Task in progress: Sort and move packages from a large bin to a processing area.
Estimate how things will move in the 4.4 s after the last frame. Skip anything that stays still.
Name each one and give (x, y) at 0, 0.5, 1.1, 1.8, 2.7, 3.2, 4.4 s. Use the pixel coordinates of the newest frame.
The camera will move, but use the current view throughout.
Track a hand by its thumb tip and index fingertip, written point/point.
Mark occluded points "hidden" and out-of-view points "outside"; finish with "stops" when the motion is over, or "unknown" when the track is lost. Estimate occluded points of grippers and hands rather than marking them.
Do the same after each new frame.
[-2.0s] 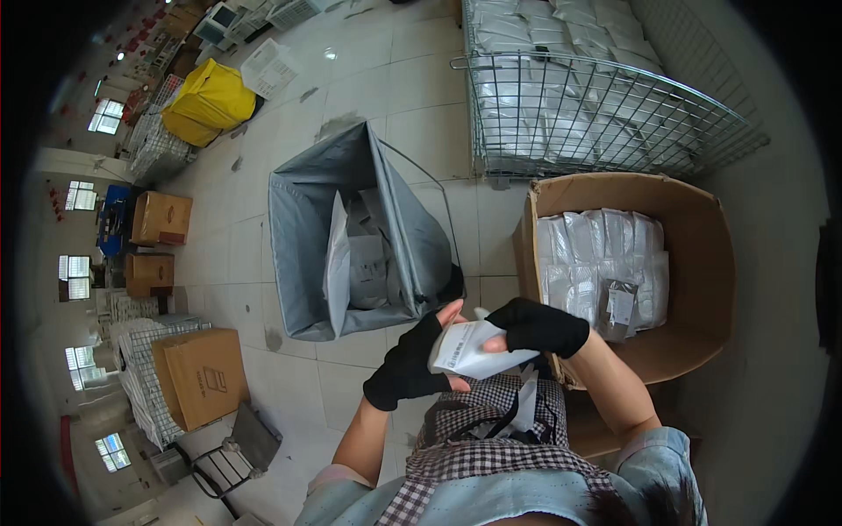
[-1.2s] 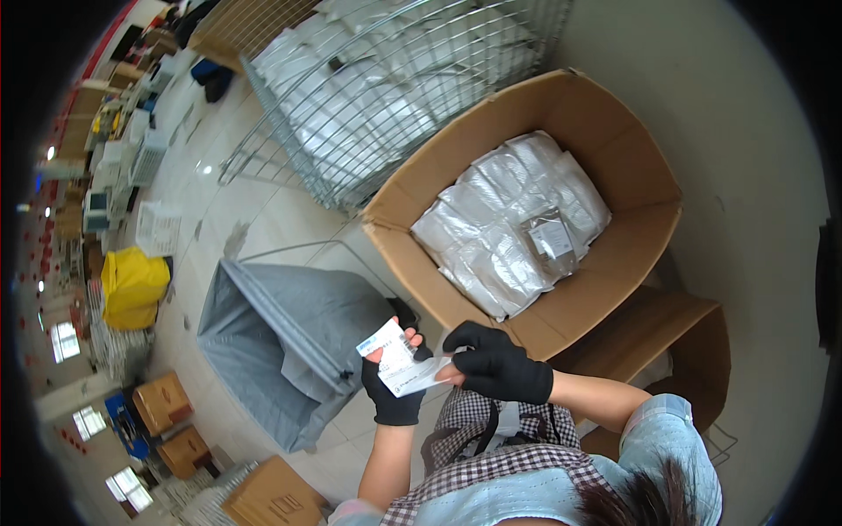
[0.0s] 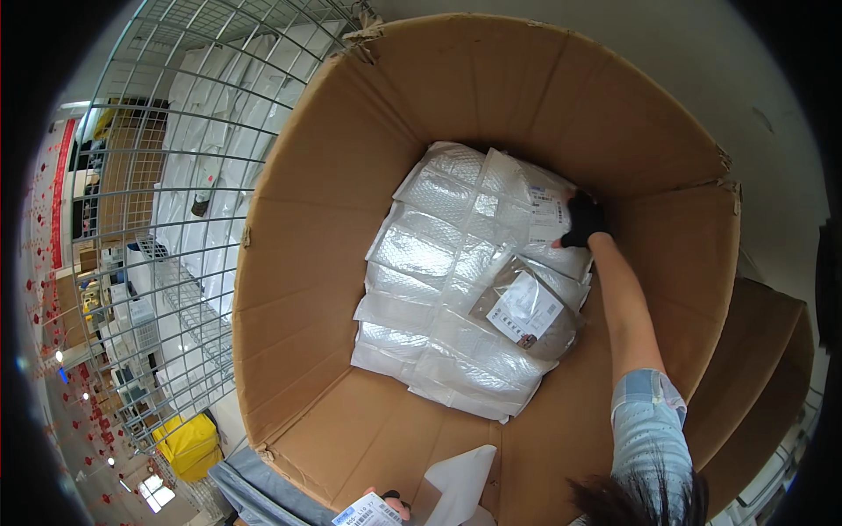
white label backing strip: (454, 489) outside outside outside outside outside (487, 515)
white bubble mailer: (550, 217) (530, 230) outside hidden hidden hidden hidden
left hand: outside/(383, 497) outside/(397, 523) outside outside outside outside outside
right hand: (559, 240)/(568, 188) (551, 225)/(561, 221) outside outside outside (542, 440)/(497, 412) (532, 333)/(547, 289)

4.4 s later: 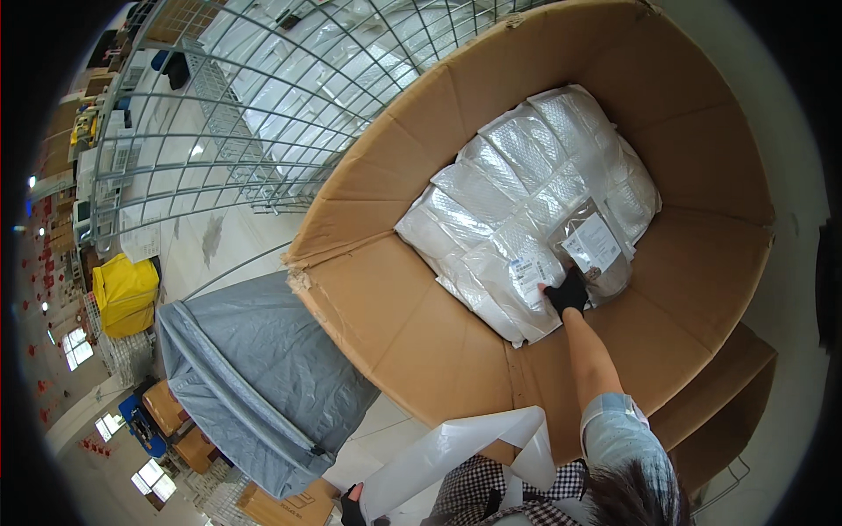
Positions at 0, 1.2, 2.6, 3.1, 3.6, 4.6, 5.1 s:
white label backing strip: (454, 447) outside outside (433, 520) (454, 499) (457, 492) (448, 493)
white bubble mailer: (516, 287) (344, 476) hidden hidden hidden hidden hidden
clear bag with brown item: (593, 249) (593, 249) (593, 249) (604, 261) (517, 313) (497, 301) (533, 281)
white shipping label: hidden hidden (440, 514) (560, 248) (567, 245) (584, 232) (584, 232)
left hand: (381, 510)/(359, 485) outside (436, 523)/(439, 511) outside/(401, 525) (434, 505)/(426, 503) (444, 504)/(433, 496) (433, 505)/(426, 494)
right hand: (541, 290)/(569, 260) outside/(405, 473) outside/(437, 509) (586, 243)/(596, 237) (593, 231)/(592, 227) (520, 327)/(512, 299) (564, 264)/(557, 246)

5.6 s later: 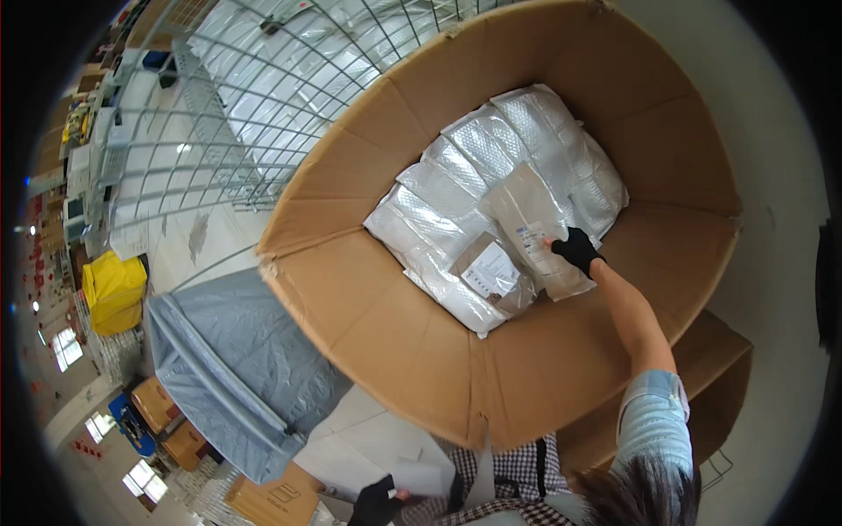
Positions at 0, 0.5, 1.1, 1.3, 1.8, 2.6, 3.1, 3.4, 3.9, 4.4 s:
white label backing strip: (424, 477) (420, 495) outside outside outside outside (319, 516) (294, 478) (216, 470) (184, 446)
white bubble mailer: (537, 230) (453, 442) (282, 514) (267, 514) (232, 509) (243, 520) hidden hidden hidden hidden
white shipping label: (539, 247) (485, 465) outside outside (239, 524) hidden hidden hidden hidden hidden
left hand: (406, 490)/(404, 477) outside/(407, 519) outside outside outside outside outside (262, 506)/(261, 503) (205, 481)/(204, 476) (171, 461)/(174, 452)
right hand: (548, 242)/(556, 229) (523, 462)/(492, 416) outside/(293, 517) outside/(270, 515) outside/(223, 506) outside (298, 503)/(297, 484) (268, 465)/(261, 457) (189, 487)/(188, 482) (160, 450)/(161, 450)

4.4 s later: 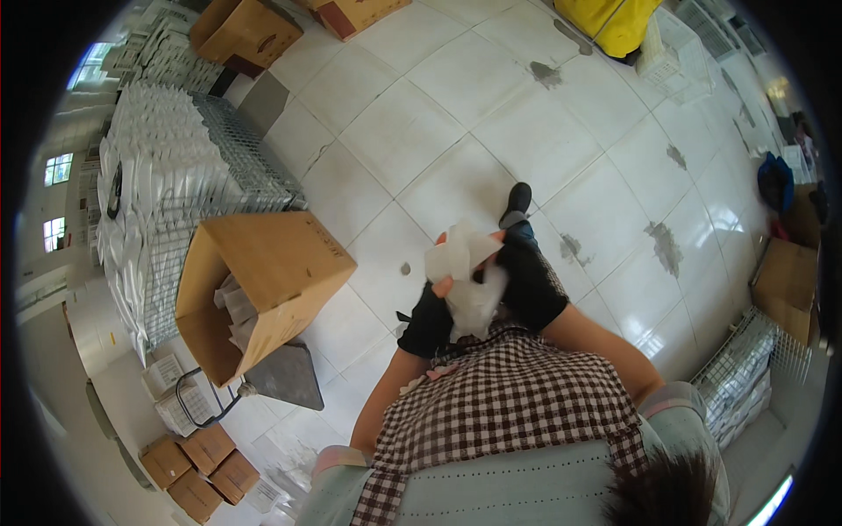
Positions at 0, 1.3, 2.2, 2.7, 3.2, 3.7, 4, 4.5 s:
white label backing strip: (468, 274) (516, 78) outside (674, 60) (672, 65) (672, 65) hidden hidden
left hand: (445, 274)/(451, 251) (538, 56)/(551, 61) outside (682, 34)/(665, 28) (612, 23)/(613, 27) (509, 7)/(505, 19) (497, 14)/(490, 26) outside
right hand: (493, 252)/(485, 248) (555, 17)/(562, 24) (661, 27)/(652, 20) (670, 48)/(663, 46) (688, 84)/(694, 92) (656, 85)/(659, 90) (637, 112)/(643, 123) outside

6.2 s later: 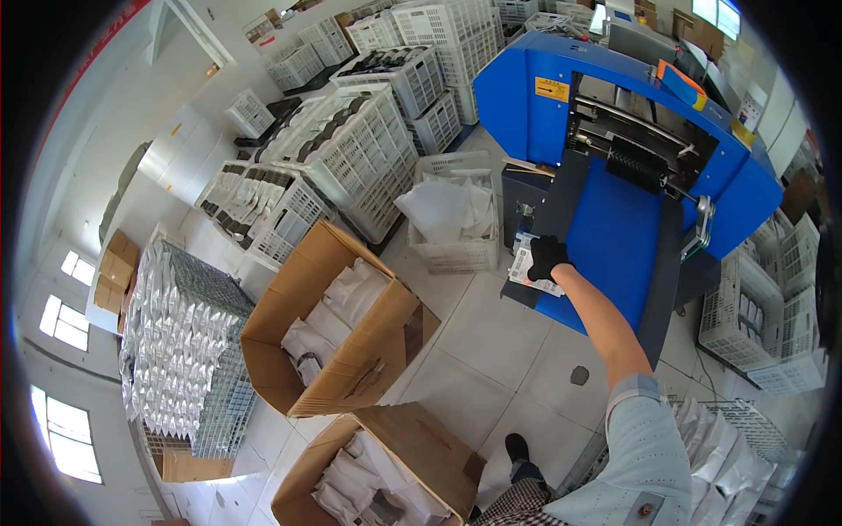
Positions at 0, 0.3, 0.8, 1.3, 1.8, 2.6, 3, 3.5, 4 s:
shipping label with QR code: (533, 266) (529, 268) outside outside outside (395, 490) (369, 495) outside outside
shipping label with blue logo: hidden (530, 253) (530, 253) (530, 253) (530, 253) (538, 241) (525, 251) (394, 422) outside
left hand: outside outside outside/(422, 519) outside outside (380, 485)/(417, 463) (357, 487)/(398, 459) (379, 525)/(373, 503) outside
right hand: (530, 281)/(537, 248) (533, 278)/(539, 249) outside outside outside/(355, 524) (527, 276)/(539, 241) (533, 268)/(538, 254) (416, 395)/(424, 398) outside

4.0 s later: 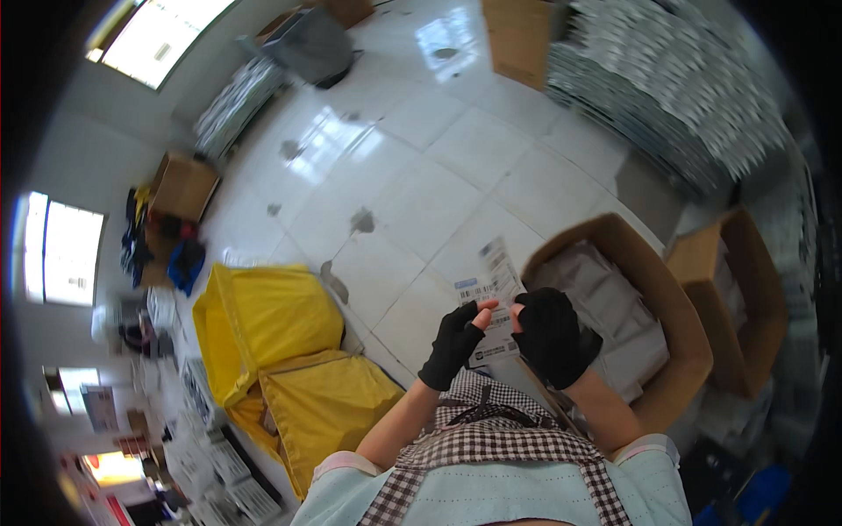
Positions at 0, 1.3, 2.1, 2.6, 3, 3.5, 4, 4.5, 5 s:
shipping label with QR code: (484, 322) (364, 59) (358, 17) (332, 21) outside outside outside outside outside
shipping label with blue logo: (503, 279) (367, 20) outside (322, 8) outside outside outside outside outside
gray fabric bin: (311, 47) (311, 47) (311, 47) (311, 47) (305, 45) (295, 87) (290, 96) (286, 21) hidden
left hand: (488, 317)/(492, 310) (366, 56)/(369, 59) (358, 15)/(360, 17) (331, 20)/(333, 22) outside outside outside outside outside
right hand: (528, 316)/(527, 311) (380, 23)/(380, 29) outside (358, 5)/(358, 6) (328, 33)/(324, 37) (311, 79)/(303, 83) (301, 95)/(295, 102) (343, 4)/(347, 6) outside

